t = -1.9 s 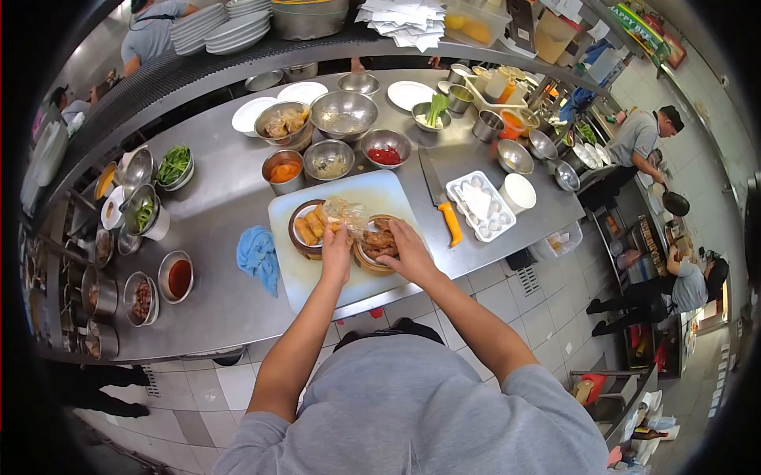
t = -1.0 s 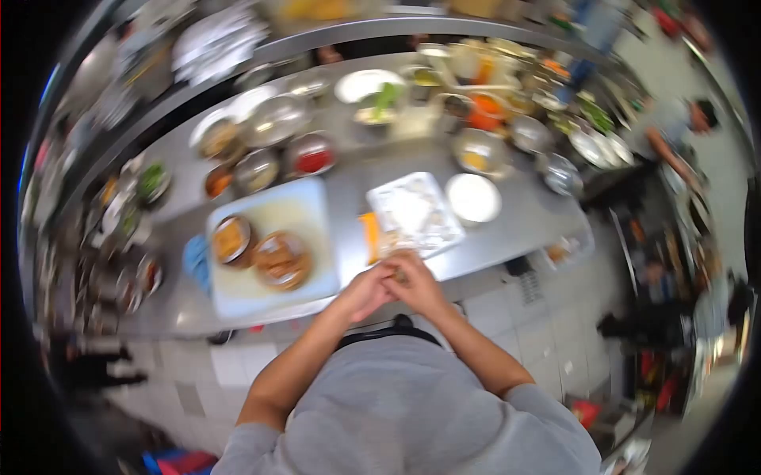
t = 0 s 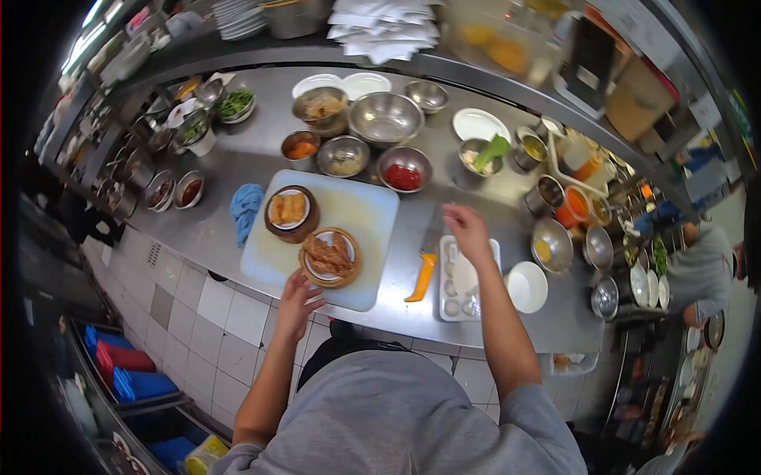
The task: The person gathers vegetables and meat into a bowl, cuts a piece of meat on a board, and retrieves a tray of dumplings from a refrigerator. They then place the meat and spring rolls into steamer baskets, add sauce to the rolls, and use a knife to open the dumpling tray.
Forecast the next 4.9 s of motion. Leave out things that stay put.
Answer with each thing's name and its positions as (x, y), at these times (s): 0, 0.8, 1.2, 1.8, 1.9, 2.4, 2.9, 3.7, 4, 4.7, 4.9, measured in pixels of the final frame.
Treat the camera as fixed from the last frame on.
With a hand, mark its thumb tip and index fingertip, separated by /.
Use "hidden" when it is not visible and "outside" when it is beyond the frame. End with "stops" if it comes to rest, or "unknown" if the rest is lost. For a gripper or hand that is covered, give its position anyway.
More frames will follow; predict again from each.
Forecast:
dark bamboo steamer with spring rolls: (290, 213) (290, 213) (290, 213) (290, 213) (290, 213) (290, 213) (290, 213) (266, 215) (258, 220) (416, 199) (492, 200)
pinch of red chili slices: hidden hidden hidden hidden (407, 175) (365, 183) (340, 231) stops
left hand: (305, 285)/(300, 272) (261, 272)/(265, 261) (265, 255)/(271, 246) (271, 252)/(275, 244) (271, 252)/(275, 245) (273, 251)/(277, 245) (304, 254)/(307, 245) (245, 223)/(250, 222) (236, 222)/(242, 221) (397, 201)/(400, 193) (474, 199)/(474, 202)
right hand: (451, 220)/(450, 209) (342, 159)/(342, 157) (331, 215)/(330, 211) (403, 182)/(409, 177) (402, 176)/(408, 172) (363, 183)/(366, 181) (350, 211)/(347, 206) (285, 203)/(287, 199) (350, 172)/(350, 160) (568, 187)/(568, 188) (568, 188)/(562, 191)

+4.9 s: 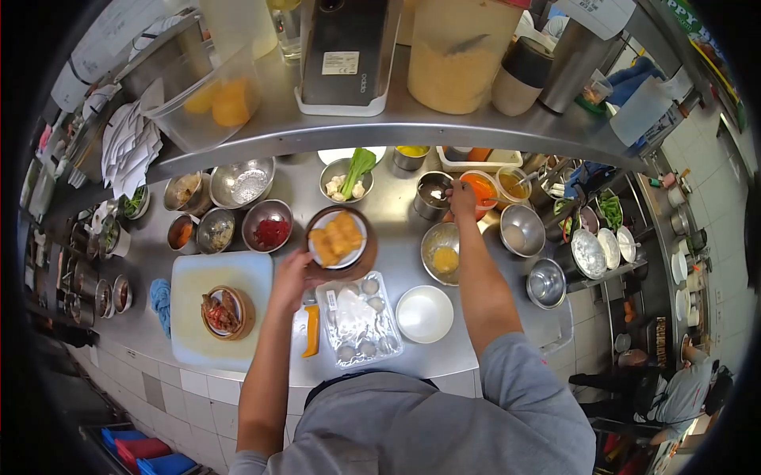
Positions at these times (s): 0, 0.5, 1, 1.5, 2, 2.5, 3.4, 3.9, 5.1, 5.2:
dark bamboo steamer with spring rolls: (339, 241) (390, 227) (395, 225) (399, 224) (399, 227) (401, 226) (313, 280) (214, 367) (200, 366) (200, 364)
light bamboo steamer with meat: (226, 312) (226, 312) (226, 312) (226, 312) (226, 312) (226, 312) (226, 312) (224, 311) (179, 363) (180, 363)
small metal sauce ladle: (440, 194) (445, 180) (438, 194) (426, 192) (411, 205) (413, 199) hidden hidden hidden hidden
left hand: (308, 254)/(314, 254) (369, 233)/(371, 234) (375, 230)/(374, 229) (382, 230)/(378, 229) (382, 231)/(376, 230) (383, 233)/(380, 228) (283, 299)/(287, 292) (198, 385)/(202, 374) (180, 371)/(193, 359) (185, 369)/(198, 357)
right hand: (456, 180)/(451, 185) (461, 188)/(459, 185) (477, 191)/(470, 190) (472, 189)/(463, 189) (445, 212)/(438, 210) (465, 210)/(455, 208) (347, 267)/(343, 260) (233, 304)/(236, 289) (183, 351)/(185, 341) (185, 350)/(187, 341)

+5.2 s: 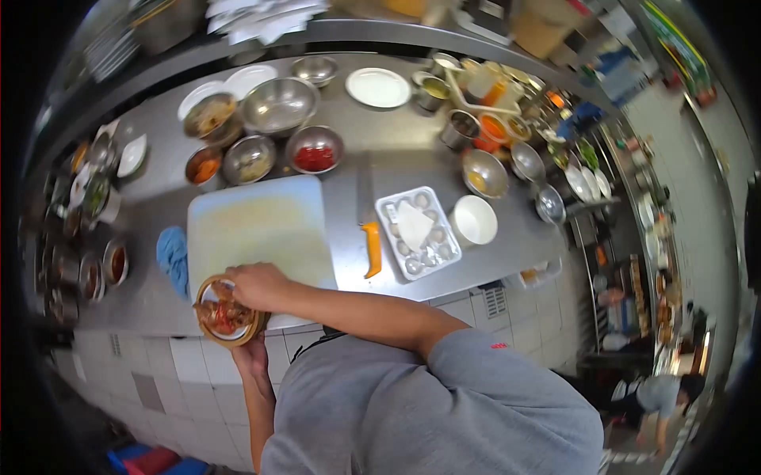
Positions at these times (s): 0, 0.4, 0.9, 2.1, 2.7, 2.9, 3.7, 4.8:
dark bamboo steamer with spring rolls: (238, 318) (244, 310) (248, 312) (236, 266) stops
light bamboo steamer with meat: (228, 310) (235, 306) (236, 304) (221, 254) stops
knife with orange handle: (369, 221) (369, 221) (369, 221) (369, 221) (387, 210) (443, 204) (495, 245) (513, 244)
white plastic dumpling tray: (417, 233) (417, 233) (417, 233) (417, 233) (417, 233) (417, 233) (429, 233) (416, 249)
empty bamboo steamer basket: hidden hidden hidden hidden (265, 270) (348, 253) (362, 208) (362, 208)
left hand: (222, 327)/(235, 309) (224, 327)/(239, 306) (213, 335)/(222, 318) unknown
right hand: (238, 288)/(236, 278) (243, 284)/(239, 277) (247, 279)/(248, 278) (388, 287)/(395, 272) (394, 242)/(393, 224) (449, 245)/(448, 226) (496, 275)/(500, 253) (536, 271)/(521, 246)

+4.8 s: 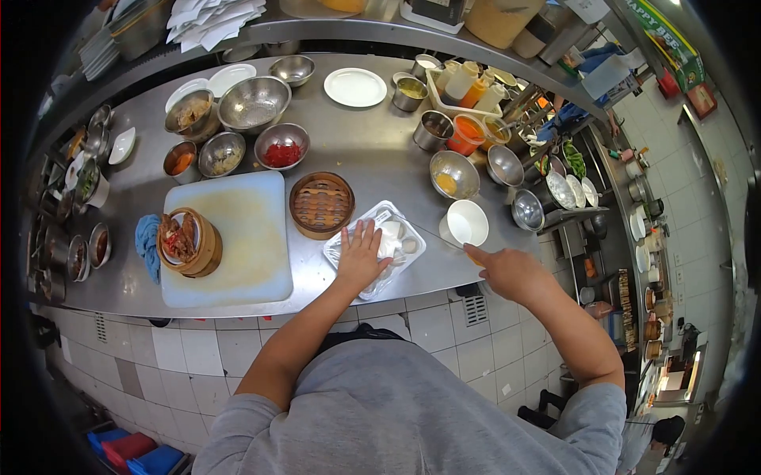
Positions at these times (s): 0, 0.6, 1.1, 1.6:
knife with orange handle: (458, 245) (491, 282) (391, 225) (376, 216)
white plastic dumpling tray: (375, 248) (374, 249) (352, 287) (341, 291)
left hand: (391, 260)/(379, 231) (389, 261)/(376, 230) (346, 299)/(335, 272) (317, 273)/(312, 256)
right hand: (485, 275)/(471, 247) (526, 314)/(518, 285) (407, 254)/(409, 246) (366, 270)/(364, 256)

